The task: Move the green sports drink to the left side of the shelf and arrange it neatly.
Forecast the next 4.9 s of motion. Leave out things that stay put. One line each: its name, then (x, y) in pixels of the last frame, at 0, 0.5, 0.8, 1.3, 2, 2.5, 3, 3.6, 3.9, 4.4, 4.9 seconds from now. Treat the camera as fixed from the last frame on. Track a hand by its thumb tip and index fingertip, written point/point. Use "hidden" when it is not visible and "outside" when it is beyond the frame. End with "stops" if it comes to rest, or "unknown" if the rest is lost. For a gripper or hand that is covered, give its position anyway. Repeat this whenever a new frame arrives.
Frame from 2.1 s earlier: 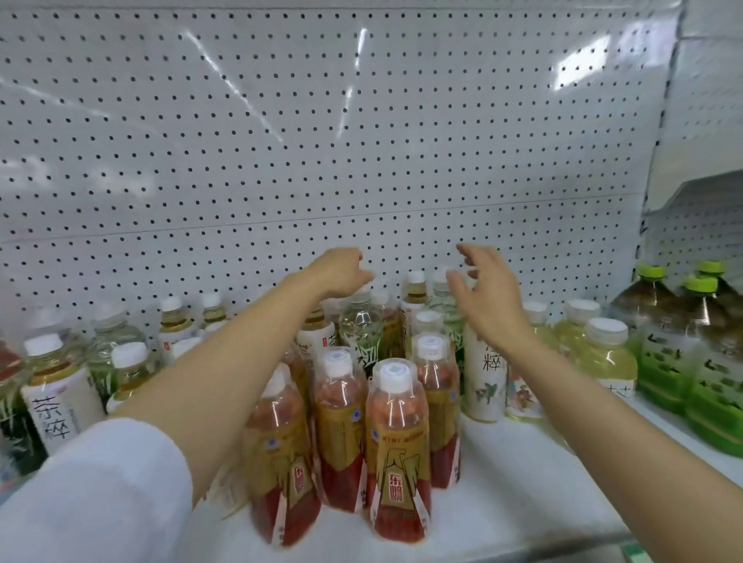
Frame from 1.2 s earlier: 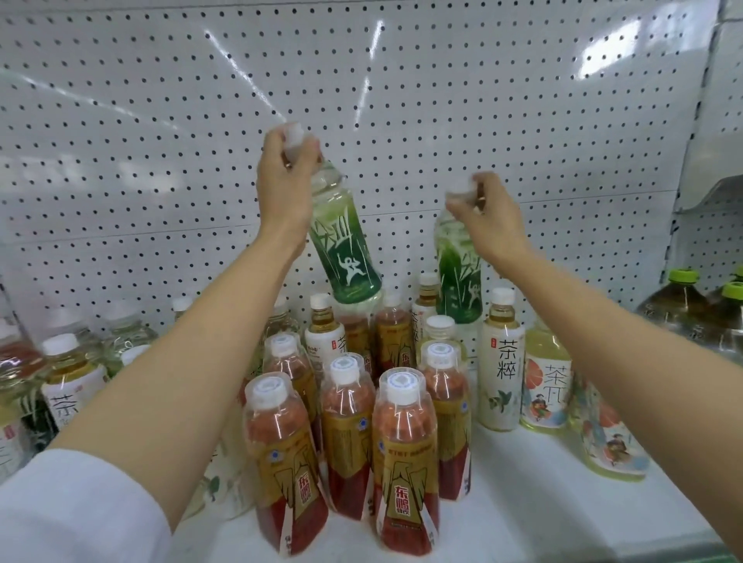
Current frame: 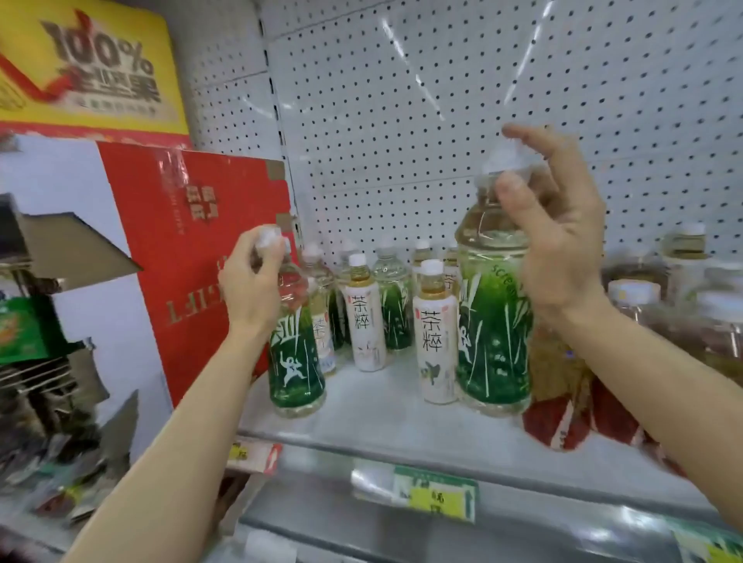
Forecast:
green sports drink bottle: hidden (383, 346) (362, 348) (351, 349) (318, 360) stops
yellow tea bottle with grapefruit label: (322, 331) (322, 331) (322, 331) (316, 313) (356, 201) (480, 280) (656, 393) outside outside outside outside
white-label tea bottle: (363, 316) (363, 316) (363, 316) (363, 316) (363, 316) (364, 318) (399, 352) (466, 364) (455, 359) (462, 371) (460, 363)

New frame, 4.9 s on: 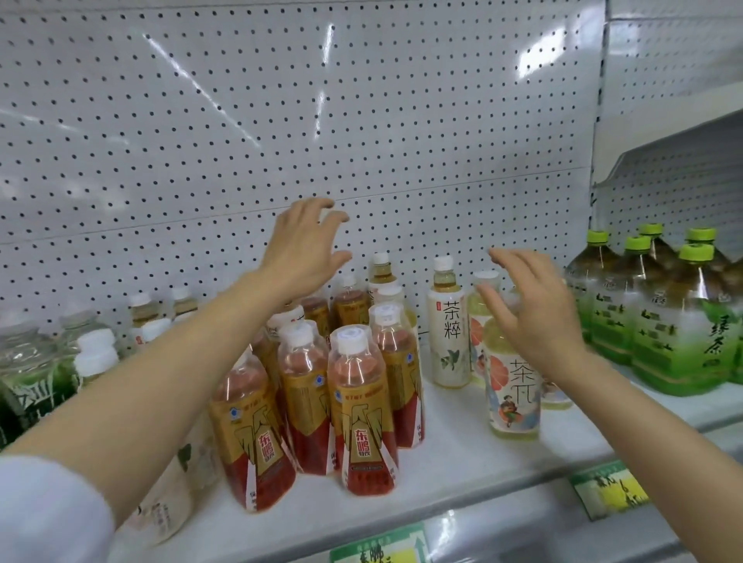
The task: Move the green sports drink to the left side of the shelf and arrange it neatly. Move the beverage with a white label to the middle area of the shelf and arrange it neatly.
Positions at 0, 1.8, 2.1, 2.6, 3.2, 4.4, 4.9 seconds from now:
white-label tea bottle: (382, 284) hidden outside (56, 465) (37, 438) stops
white-label tea bottle with leaf print: (448, 325) hidden (375, 302) (208, 457) (165, 458) (146, 450) (156, 437)
yellow tea bottle with grapefruit label: hidden hidden hidden hidden hidden (147, 245) (118, 216)

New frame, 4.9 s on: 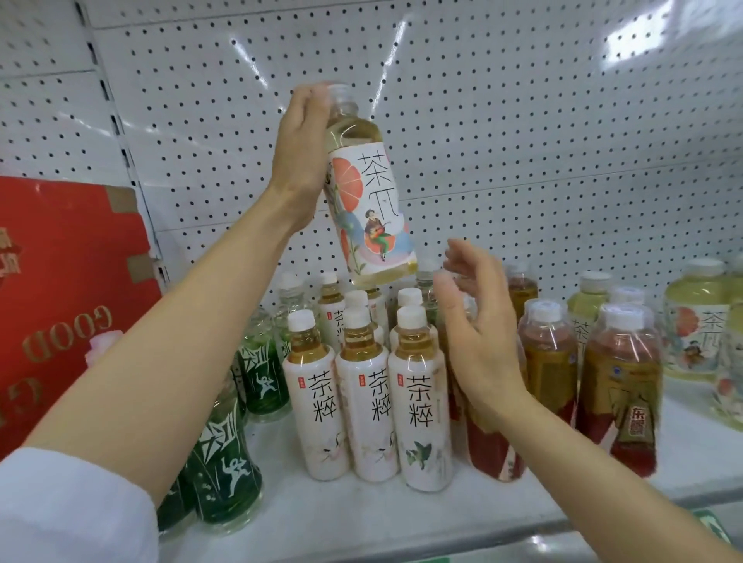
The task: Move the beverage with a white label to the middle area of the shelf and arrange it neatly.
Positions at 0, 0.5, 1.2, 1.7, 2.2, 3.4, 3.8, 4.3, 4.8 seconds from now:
yellow tea bottle with grapefruit label: (366, 195) (521, 265) outside outside outside stops
yellow tea bottle with illustrated label: hidden hidden hidden (676, 305) (676, 305) (583, 288) (586, 263) (594, 250) (629, 205)
left hand: (328, 99)/(345, 104) (478, 156)/(506, 162) (679, 390)/(642, 292) (646, 426)/(644, 290) (661, 409)/(639, 293) (475, 252)/(453, 230) (402, 264)/(414, 264) (403, 278)/(404, 266) (364, 62)/(369, 60)
right hand: (439, 275)/(444, 242) (534, 264)/(512, 238) outside outside outside (572, 271)/(574, 267) (569, 217)/(578, 218) (591, 202)/(582, 207) (623, 138)/(625, 141)

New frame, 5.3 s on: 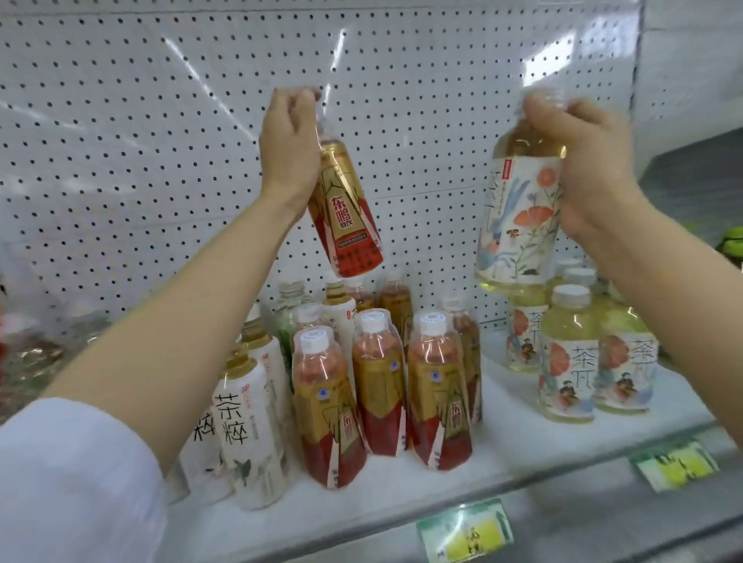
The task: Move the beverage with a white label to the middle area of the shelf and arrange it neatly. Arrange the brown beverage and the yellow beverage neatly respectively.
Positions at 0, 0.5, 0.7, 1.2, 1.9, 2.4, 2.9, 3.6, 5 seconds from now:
yellow tea bottle with illustrated label: (522, 203) (642, 294) (643, 317) (719, 378) (653, 360) (623, 345) (613, 345) stops
brown drink bottle with gold and red label: (341, 203) (390, 227) (382, 216) (418, 405) (446, 390) (462, 369) (457, 381) (427, 370) (448, 305)
brown drink bottle with gold and red label: (327, 409) (327, 409) (327, 409) (327, 409) (327, 409) (327, 409) (338, 394) (385, 395) (426, 365)
brown drink bottle with gold and red label: (380, 383) (380, 383) (380, 383) (380, 383) (380, 383) (380, 383) (380, 383) (380, 383) (397, 341)
brown drink bottle with gold and red label: (439, 392) (439, 392) (439, 392) (439, 392) (439, 392) (439, 392) (467, 394) (471, 392) (478, 384)
brown drink bottle with gold and red label: (462, 354) (462, 354) (462, 354) (462, 354) (462, 354) (462, 354) (462, 354) (457, 304) (497, 310)
left hand: (308, 96)/(324, 102) (368, 131)/(382, 134) (350, 97)/(367, 108) (374, 296)/(389, 293) (418, 306)/(425, 300) (509, 376)/(437, 296) (419, 384)/(346, 351) (416, 408)/(361, 373) (397, 304)/(385, 285)
right hand: (518, 101)/(529, 115) (653, 176)/(620, 182) (648, 214)/(610, 213) (686, 283)/(678, 285) (647, 294)/(631, 300) (615, 286)/(606, 295) (476, 375)/(471, 315) (445, 341)/(457, 302) (454, 366)/(490, 295)

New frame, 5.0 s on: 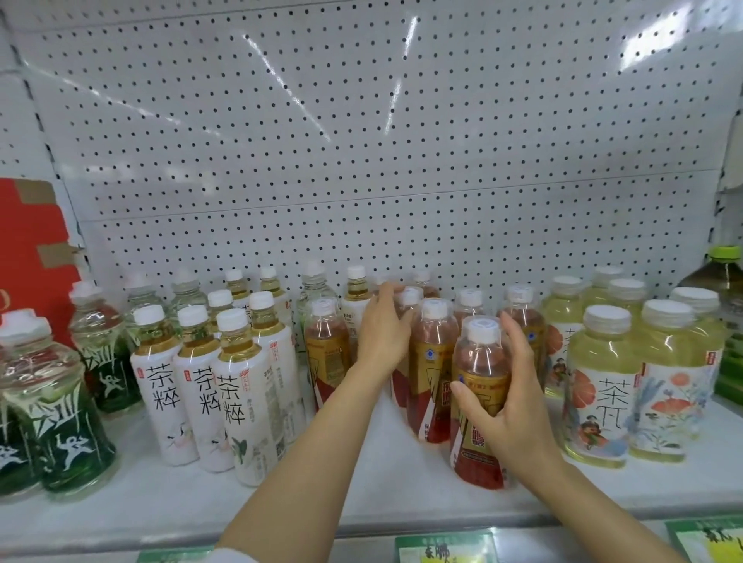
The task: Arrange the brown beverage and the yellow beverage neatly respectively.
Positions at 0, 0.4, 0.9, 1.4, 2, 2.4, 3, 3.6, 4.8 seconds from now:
white-label tea bottle: (206, 391) (206, 391) (206, 391) (206, 391) (206, 391) (206, 391) (206, 391) (203, 386) (222, 396)
white-label tea bottle: (164, 387) (164, 387) (164, 387) (164, 387) (164, 387) (164, 387) (164, 387) (162, 376) (199, 375)
white-label tea bottle with leaf print: (247, 400) (247, 400) (247, 400) (247, 400) (247, 400) (247, 400) (247, 400) (257, 399) (269, 386)
brown drink bottle with gold and red label: (406, 346) (404, 313) stops
brown drink bottle with gold and red label: (482, 404) (486, 398) (486, 399) (481, 395) (480, 382) stops
brown drink bottle with gold and red label: (329, 348) (336, 378) (379, 376) stops
white-label tea bottle: (358, 304) (358, 304) (358, 304) (356, 313) (275, 228) (287, 331) (317, 408) (310, 394) (310, 394)
green sports drink bottle: (313, 302) (313, 302) (313, 302) (313, 302) (313, 302) (313, 302) (313, 302) (321, 328) (134, 191)
left hand: (411, 308)/(403, 287) (340, 311)/(324, 293) (401, 303)/(389, 297) (357, 275)/(355, 277) (224, 103)/(249, 108) (254, 217)/(277, 217) (319, 325)/(316, 300) (224, 428)/(129, 348) (216, 415)/(133, 366)
right hand: (453, 382)/(502, 310) (454, 382)/(504, 310) (455, 377)/(507, 309) (461, 370)/(506, 309) (463, 370)/(505, 311) (454, 374)/(494, 313) (330, 301)/(322, 255) (308, 285)/(317, 257) (123, 72)/(109, 25)

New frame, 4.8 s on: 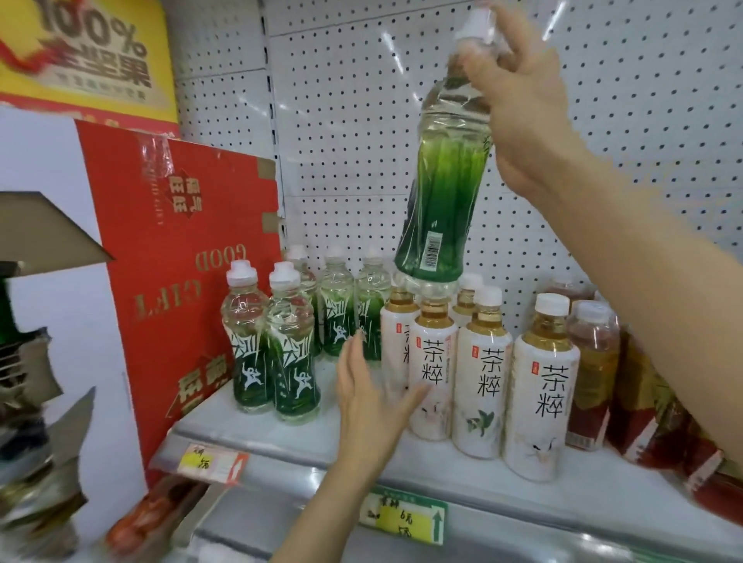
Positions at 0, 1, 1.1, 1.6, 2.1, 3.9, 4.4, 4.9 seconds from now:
white-label tea bottle: (432, 366) (428, 338) (428, 338) (428, 338) (423, 354) (421, 352) (424, 333) (449, 339)
white-label tea bottle: (399, 342) (392, 345) (392, 345) (392, 345) (392, 336) (444, 303) (442, 296) (442, 296)
white-label tea bottle with leaf print: (482, 375) (482, 375) (482, 375) (482, 375) (482, 375) (458, 373) (459, 368) (477, 377)
white-label tea bottle: (541, 389) (541, 389) (541, 389) (541, 389) (541, 389) (511, 374) (523, 377) (523, 377)
green sports drink bottle: (447, 168) (327, 325) stops
white-label tea bottle with leaf print: (423, 290) (423, 290) (423, 290) (423, 290) (423, 290) (472, 284) hidden hidden
white-label tea bottle with leaf print: (467, 304) (467, 304) (467, 304) (467, 304) (467, 304) (485, 306) (490, 302) (490, 302)
left hand: (436, 381)/(358, 324) (319, 384)/(264, 300) (325, 388)/(259, 299) (321, 392)/(256, 308) (430, 422)/(359, 311) (403, 277)/(419, 301) (486, 393)/(395, 319) (522, 401)/(426, 320)
right hand: (462, 60)/(468, 18) (342, 232)/(360, 228) (352, 233)/(384, 235) (358, 255)/(389, 254) (433, 333)/(474, 283) (469, 396)/(522, 344) (569, 402)/(550, 352) (599, 435)/(565, 374)

